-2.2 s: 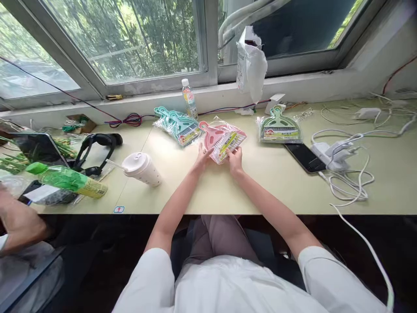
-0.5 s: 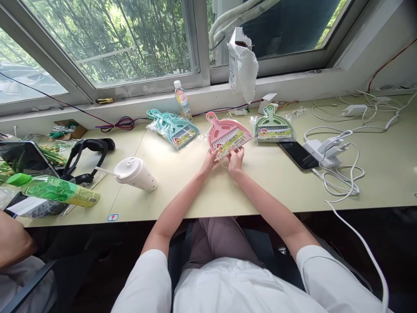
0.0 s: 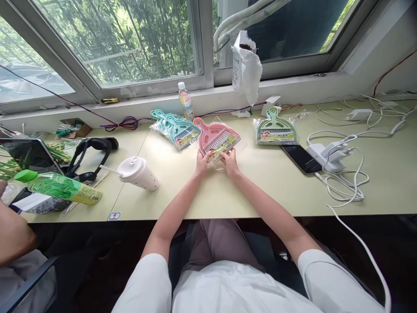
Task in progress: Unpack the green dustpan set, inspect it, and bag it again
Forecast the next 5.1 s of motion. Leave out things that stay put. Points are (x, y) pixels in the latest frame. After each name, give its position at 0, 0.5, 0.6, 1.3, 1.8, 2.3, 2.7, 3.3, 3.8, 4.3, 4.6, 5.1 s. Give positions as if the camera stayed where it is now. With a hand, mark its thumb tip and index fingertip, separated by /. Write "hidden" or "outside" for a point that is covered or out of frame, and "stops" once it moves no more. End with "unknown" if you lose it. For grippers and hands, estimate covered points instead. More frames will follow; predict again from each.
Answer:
pink dustpan set in clear bag: (217, 138) (217, 138) (217, 138) (218, 138) (203, 138) (210, 148) (213, 148) (215, 147) (206, 138) (190, 133) (181, 132) (177, 129)
left hand: (213, 150)/(210, 146) (213, 152)/(207, 146) (213, 152)/(208, 146) (213, 153)/(207, 143) (197, 149)/(198, 144) (204, 154)/(204, 145) (209, 158)/(204, 142) (211, 156)/(206, 144) (189, 150)/(187, 143) (179, 143)/(176, 141) (173, 141)/(171, 137) (179, 143)/(169, 135)
right hand: (220, 152)/(227, 148) (218, 152)/(226, 148) (218, 152)/(226, 148) (231, 143)/(231, 145) (231, 147)/(229, 138) (228, 145)/(228, 146) (229, 147)/(232, 146) (229, 148)/(232, 146) (222, 144)/(227, 142) (211, 139)/(212, 136) (202, 135)/(203, 132) (196, 133)/(197, 130)

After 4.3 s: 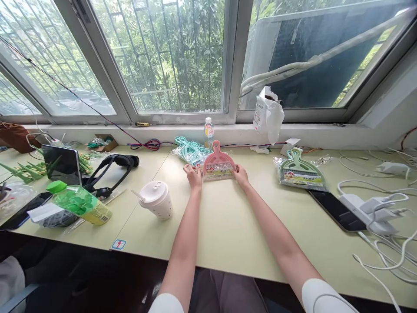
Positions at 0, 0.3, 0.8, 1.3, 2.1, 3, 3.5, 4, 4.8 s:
pink dustpan set in clear bag: (218, 164) (209, 161) (205, 157) (205, 158) (208, 156) (222, 168) stops
green dustpan: (300, 171) (300, 171) (300, 171) (300, 171) (300, 171) (300, 171) (251, 180) (241, 176) (242, 181)
green hand brush with grey bristles: (300, 170) (300, 170) (300, 170) (300, 170) (300, 170) (300, 170) (249, 179) (241, 175) (241, 180)
yellow printed label card: (303, 179) (303, 179) (303, 179) (303, 179) (303, 179) (303, 179) (257, 185) (249, 186) (254, 189)
clear plastic bag: (298, 170) (298, 170) (298, 170) (298, 170) (298, 170) (298, 170) (248, 180) (240, 174) (232, 173)
left hand: (199, 169)/(197, 167) (194, 167)/(193, 163) (199, 170)/(191, 161) (199, 168)/(188, 163) (210, 172)/(216, 165) (218, 179)/(223, 175) (237, 183)/(241, 185) (232, 185)/(234, 181) (228, 180)/(233, 180)
right hand: (231, 171)/(232, 168) (222, 165)/(223, 162) (216, 162)/(217, 159) (216, 160)/(217, 159) (216, 159)/(217, 160) (287, 182)/(281, 174) (252, 194)/(245, 193) (257, 186)/(254, 191) (256, 188)/(259, 183)

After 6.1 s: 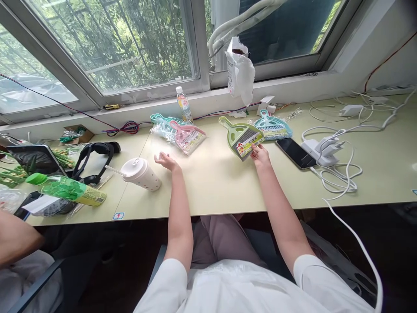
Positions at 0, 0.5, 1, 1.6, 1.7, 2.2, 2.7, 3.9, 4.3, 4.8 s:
green dustpan: (243, 138) (227, 143) (217, 150) (225, 154) (226, 153) (228, 154) (212, 159) (221, 166) (221, 165) (247, 165)
green hand brush with grey bristles: (242, 136) (225, 142) (216, 149) (223, 154) (225, 152) (228, 152) (259, 160) (258, 161) (255, 158) (243, 163)
yellow printed label card: (250, 144) (234, 148) (290, 141) (305, 152) stops
clear plastic bag: (163, 139) (169, 152) stops
left hand: (162, 151)/(161, 149) (209, 144)/(211, 141) (205, 147)/(207, 142) (218, 150)/(216, 144) (219, 149)/(218, 144) (218, 146)/(219, 142) (198, 149)/(200, 154) (209, 154)/(209, 157) (210, 154)/(209, 157) (228, 164)/(226, 168)
right hand: (250, 144)/(255, 142) (237, 146)/(241, 143) (295, 138)/(277, 144) (223, 149)/(225, 146) (224, 148)/(227, 147) (226, 144)/(230, 147) (252, 150)/(255, 151) (261, 159)/(251, 151) (253, 158)/(250, 156) (235, 157)/(236, 155)

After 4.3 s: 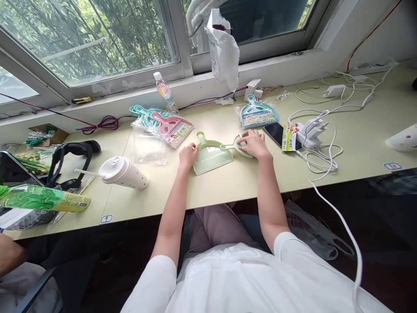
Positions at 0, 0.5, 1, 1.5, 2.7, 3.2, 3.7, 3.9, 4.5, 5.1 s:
green dustpan: (210, 156) (235, 155) (232, 152) (231, 150) (230, 151) (217, 144) (202, 140) (203, 140) (206, 143) (205, 139)
green hand brush with grey bristles: (243, 147) (232, 153) (232, 152) (231, 150) (229, 150) (216, 143) (201, 139) (203, 139) (205, 141) (203, 137)
yellow printed label card: (290, 136) (290, 136) (290, 136) (290, 136) (290, 136) (290, 136) (275, 137) (275, 138) (212, 140) (206, 146)
left hand: (197, 147)/(197, 150) (216, 155)/(215, 159) (208, 151)/(213, 146) (207, 151)/(213, 148) (208, 150)/(214, 148) (212, 148)/(212, 141) (200, 143)/(193, 136) (200, 144)/(193, 136) (200, 142)/(198, 139) (203, 147)/(197, 138)
right hand: (240, 147)/(237, 145) (223, 147)/(224, 145) (224, 151)/(223, 148) (222, 152)/(222, 149) (220, 152)/(220, 150) (228, 134)/(226, 131) (264, 139)/(264, 130) (267, 138)/(265, 132) (219, 141)/(214, 140) (213, 146)/(213, 135)

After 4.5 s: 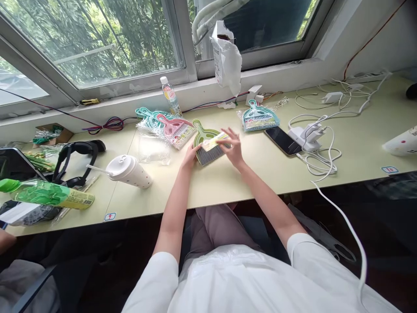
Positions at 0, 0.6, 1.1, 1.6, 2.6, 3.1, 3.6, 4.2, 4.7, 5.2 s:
yellow printed label card: (216, 141) (210, 147) (212, 147) (213, 147) (215, 144) (215, 143) (216, 145) (214, 150) (216, 145) (213, 148)
clear plastic bag: (155, 149) (155, 149) (155, 149) (155, 149) (155, 149) (161, 133) (175, 133) (177, 132) (183, 126) (187, 125)
left hand: (203, 143)/(202, 140) (206, 148)/(200, 140) (206, 149)/(200, 140) (206, 147)/(199, 138) (197, 139)/(186, 131) (166, 148)/(172, 144) (185, 144)/(176, 138) (172, 144)/(172, 143) (178, 140)/(178, 138) (178, 137)/(175, 133)
right hand: (222, 142)/(217, 142) (216, 147)/(216, 137) (219, 143)/(222, 139) (217, 146)/(220, 141) (216, 145)/(218, 143) (218, 146)/(219, 142) (218, 146)/(219, 143) (216, 150)/(215, 146) (218, 147)/(219, 143) (214, 148)/(216, 145)

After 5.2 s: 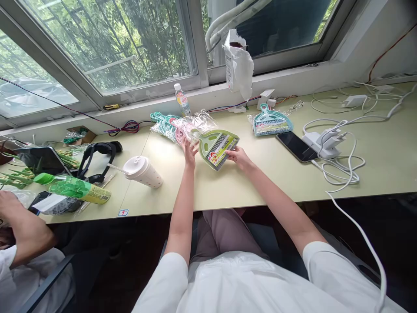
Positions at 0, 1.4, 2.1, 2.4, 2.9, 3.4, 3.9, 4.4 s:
green dustpan: (217, 147) (220, 144) (222, 144) (223, 143) (223, 140) (227, 142) (228, 142) (222, 140)
green hand brush with grey bristles: (216, 145) (219, 142) (221, 142) (222, 141) (222, 138) (226, 141) (227, 141) (221, 138)
clear plastic bag: (198, 128) (209, 132) (214, 137) (218, 135) (221, 134) (226, 136) (227, 137) (221, 135)
left hand: (188, 139)/(186, 135) (208, 144)/(208, 140) (215, 150)/(216, 146) (211, 145)/(215, 145) (221, 151)/(219, 145) (224, 155)/(219, 142) (223, 156)/(219, 143) (219, 153)/(216, 145)
right hand: (223, 151)/(226, 148) (226, 148)/(228, 146) (228, 147)/(230, 144) (228, 147)/(230, 143) (230, 146)/(233, 143) (240, 140)/(242, 142) (241, 140)/(242, 141) (230, 146)/(232, 142)

